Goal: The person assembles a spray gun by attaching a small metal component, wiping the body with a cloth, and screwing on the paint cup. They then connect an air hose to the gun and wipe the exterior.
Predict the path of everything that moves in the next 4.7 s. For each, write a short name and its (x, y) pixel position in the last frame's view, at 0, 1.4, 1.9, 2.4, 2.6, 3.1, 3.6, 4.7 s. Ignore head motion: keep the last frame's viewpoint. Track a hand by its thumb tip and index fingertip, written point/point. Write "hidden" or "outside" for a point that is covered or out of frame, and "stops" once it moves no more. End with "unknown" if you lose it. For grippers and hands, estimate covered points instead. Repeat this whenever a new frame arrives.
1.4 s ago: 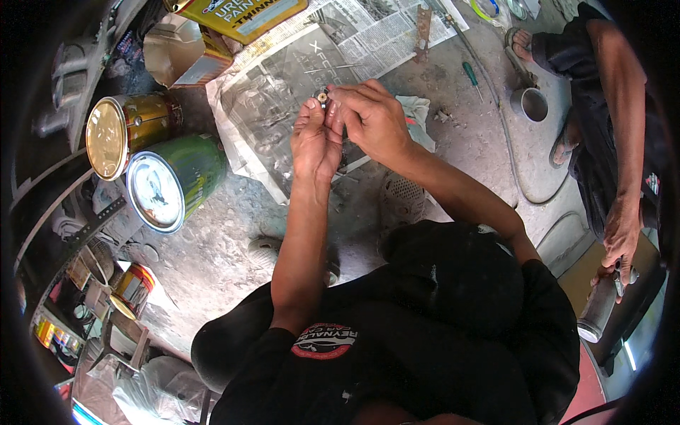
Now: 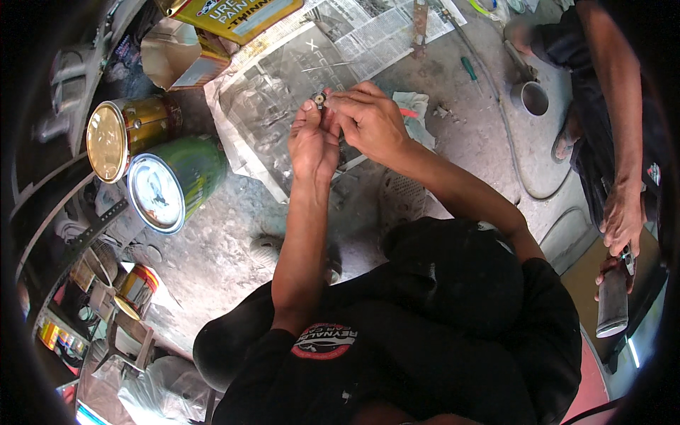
small metal air cap: (320, 99) (318, 102) (318, 102) (317, 105) (279, 104) (273, 119) (249, 143) (244, 98)
left hand: (308, 102)/(318, 98) (307, 105)/(317, 101) (307, 105)/(317, 100) (307, 107)/(317, 103) (269, 108)/(281, 102) (263, 118)/(273, 118) (244, 143)/(254, 142) (236, 107)/(245, 99)
right hand: (341, 110)/(332, 99) (339, 110)/(331, 103) (339, 108)/(331, 100) (340, 110)/(329, 103) (367, 90)/(362, 90) unknown

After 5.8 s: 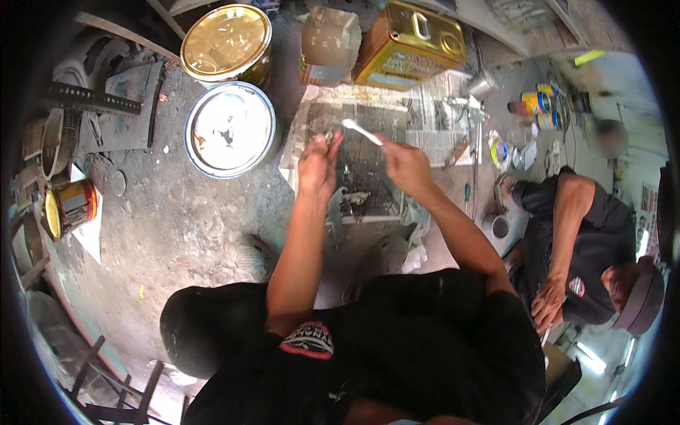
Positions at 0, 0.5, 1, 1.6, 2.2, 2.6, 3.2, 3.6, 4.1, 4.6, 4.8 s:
small metal air cap: (329, 137) (327, 139) (332, 138) (345, 155) (378, 157) (380, 188) (381, 186) (386, 180) (392, 166) stops
silver spray gun body: (346, 202) (346, 202) (346, 202) (346, 202) (346, 202) (346, 202) (343, 208) (357, 199) (351, 157) (353, 164) (357, 165)
pink and white toothbrush: (364, 133) (374, 126) (412, 126) (405, 146) stops
left hand: (318, 134)/(326, 131) (313, 135)/(322, 134) (327, 132)/(324, 132) (348, 146)/(348, 144) (348, 157)/(344, 161) (338, 224)/(311, 220) (339, 221)/(321, 224) (336, 213)/(330, 221) (332, 165)/(331, 182) (343, 170)/(334, 190) (346, 173)/(339, 191)
right hand: (386, 151)/(377, 133) (386, 149)/(377, 129) (418, 143)/(421, 133) (361, 172)/(362, 151) (380, 169)/(378, 156) (380, 192)/(377, 192) (374, 192)/(376, 186) (383, 187)/(378, 178) (389, 178)/(389, 154) (384, 179)/(386, 158) (386, 176)/(388, 161)

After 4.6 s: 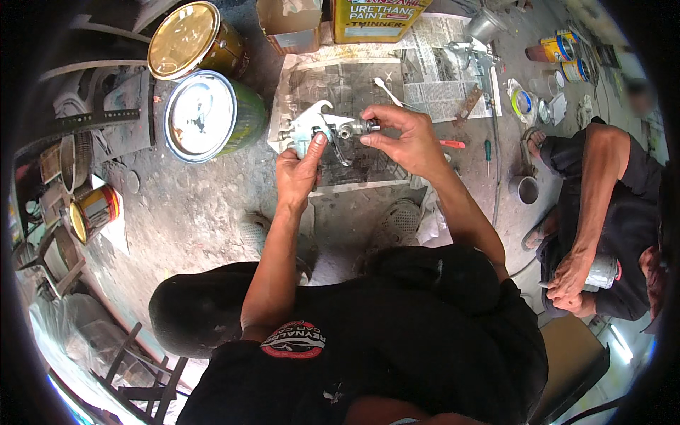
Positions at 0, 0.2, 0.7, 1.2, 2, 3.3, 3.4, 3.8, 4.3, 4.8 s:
silver spray gun body: (319, 126) (323, 127) (337, 131) (336, 134) (333, 127) (339, 130) (335, 129) (331, 127) (330, 131) (331, 135)
left hand: (321, 135)/(318, 158) (325, 138)/(323, 158) (328, 138)/(345, 157) (326, 139)/(343, 157) (321, 135)/(341, 154) (326, 141)/(342, 159) (321, 139)/(338, 158) (319, 136)/(330, 163) stops
right hand: (367, 139)/(366, 115) (367, 136)/(369, 118) (382, 106)/(379, 116) (374, 138)/(371, 129) (378, 136)/(374, 121) (374, 127)/(375, 144) (373, 127)/(376, 140) (366, 137)/(374, 134) (372, 140)/(364, 124) (372, 122)/(369, 122)

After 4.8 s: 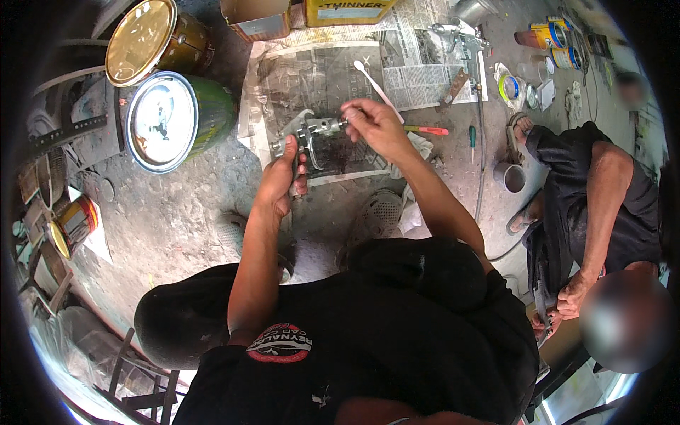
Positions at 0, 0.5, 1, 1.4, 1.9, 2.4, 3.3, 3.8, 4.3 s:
silver spray gun body: (304, 131) (287, 124) (265, 116) (258, 118) (251, 121) (254, 124) (329, 97) (349, 109) (387, 115)
white cloth rag: (421, 148) (404, 163) (415, 127) (294, 41) (242, 38) (257, 49) hidden hidden hidden
left hand: (290, 136)/(301, 160) (275, 133)/(289, 154) (253, 126)/(273, 145) (251, 129)/(271, 148) (246, 131)/(267, 152) (248, 134)/(270, 159) (303, 95)/(312, 130) (347, 97)/(331, 124) (369, 96)/(364, 133)
right hand: (349, 112)/(345, 111) (398, 124)/(401, 119) (459, 95)/(446, 99) (349, 11)/outside outside outside (386, 120)/(393, 102) (405, 114)/(401, 110) (429, 128)/(439, 114)

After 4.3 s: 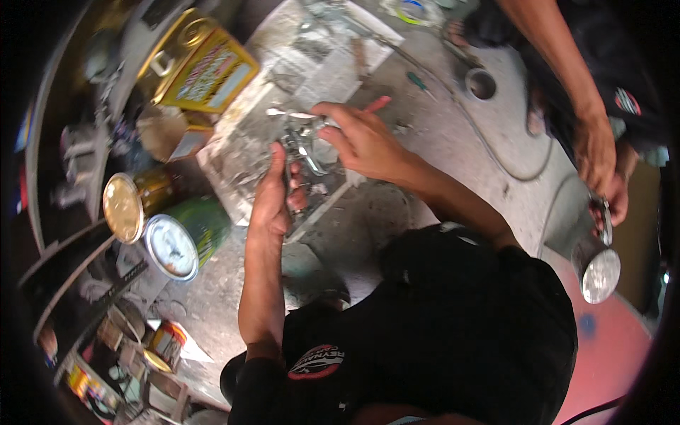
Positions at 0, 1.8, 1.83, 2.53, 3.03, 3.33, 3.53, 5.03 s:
silver spray gun body: (296, 143) (331, 120) (332, 119) (307, 135) (271, 160) (277, 157) (280, 158) (255, 144)
white cloth rag: hidden (527, 278) (528, 279) (378, 145) (319, 186) (308, 179) (307, 158) (333, 153)
left hand: (268, 145)/(292, 170) (308, 120)/(321, 142) (309, 121)/(322, 142) (284, 139)/(305, 171) (261, 167)/(266, 181) (254, 157)/(275, 183) (258, 158)/(279, 186) (241, 161)/(268, 177)
right hand: (319, 131)/(318, 112) (554, 257)/(568, 259) (558, 255)/(569, 257) (392, 119)/(381, 110) (316, 147)/(303, 151) (311, 159)/(305, 135) (320, 161)/(305, 139) (331, 112)/(331, 108)

